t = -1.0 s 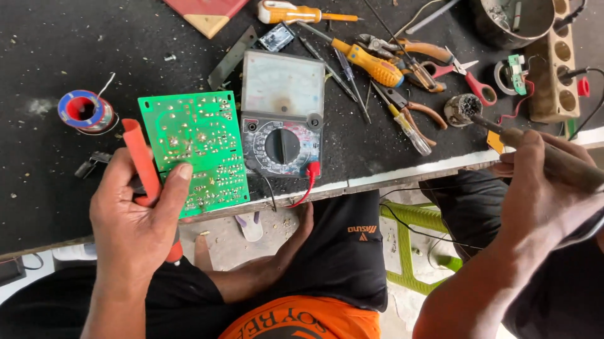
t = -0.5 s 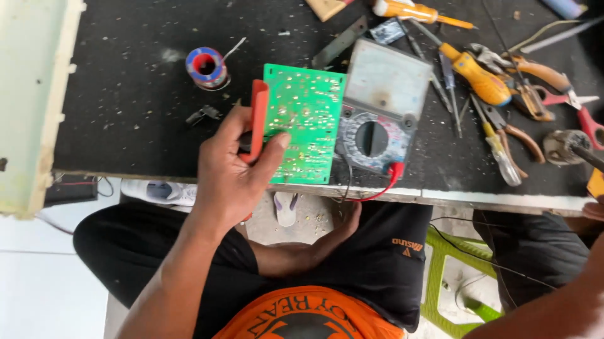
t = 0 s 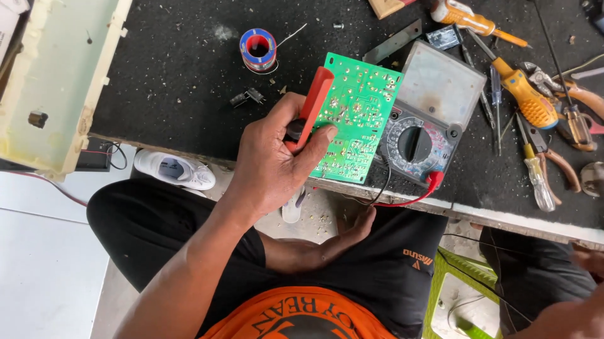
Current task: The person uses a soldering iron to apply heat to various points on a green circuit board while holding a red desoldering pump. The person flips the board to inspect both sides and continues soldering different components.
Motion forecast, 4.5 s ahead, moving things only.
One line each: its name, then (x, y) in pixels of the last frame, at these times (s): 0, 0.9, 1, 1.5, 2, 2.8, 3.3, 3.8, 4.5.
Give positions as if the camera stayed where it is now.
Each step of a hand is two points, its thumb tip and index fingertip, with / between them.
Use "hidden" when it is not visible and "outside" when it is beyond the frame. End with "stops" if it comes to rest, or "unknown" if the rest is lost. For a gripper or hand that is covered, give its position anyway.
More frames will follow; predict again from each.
soldering iron: hidden (411, 261) (410, 260) (394, 264) (395, 258) (391, 250) stops
right hand: (603, 268)/(583, 268) (406, 277)/(426, 255) (405, 276)/(424, 254) (390, 281)/(406, 260) (388, 275)/(406, 253) (383, 267)/(400, 246) (387, 270)/(403, 249) (380, 265)/(400, 248) (373, 266)/(390, 249)

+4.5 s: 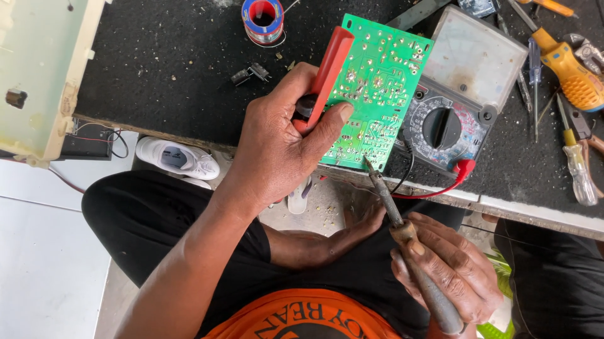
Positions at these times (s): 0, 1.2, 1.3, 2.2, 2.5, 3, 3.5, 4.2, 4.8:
soldering iron: (410, 245) (413, 242) (412, 242) (414, 240) (418, 236) (423, 235) (421, 245) stops
right hand: (389, 261)/(410, 243) (399, 266)/(423, 241) (399, 264)/(424, 240) (405, 260)/(424, 239) (411, 251)/(429, 236) (414, 249)/(434, 236) (411, 261)/(434, 241) (406, 260)/(427, 241) (405, 264)/(430, 241)

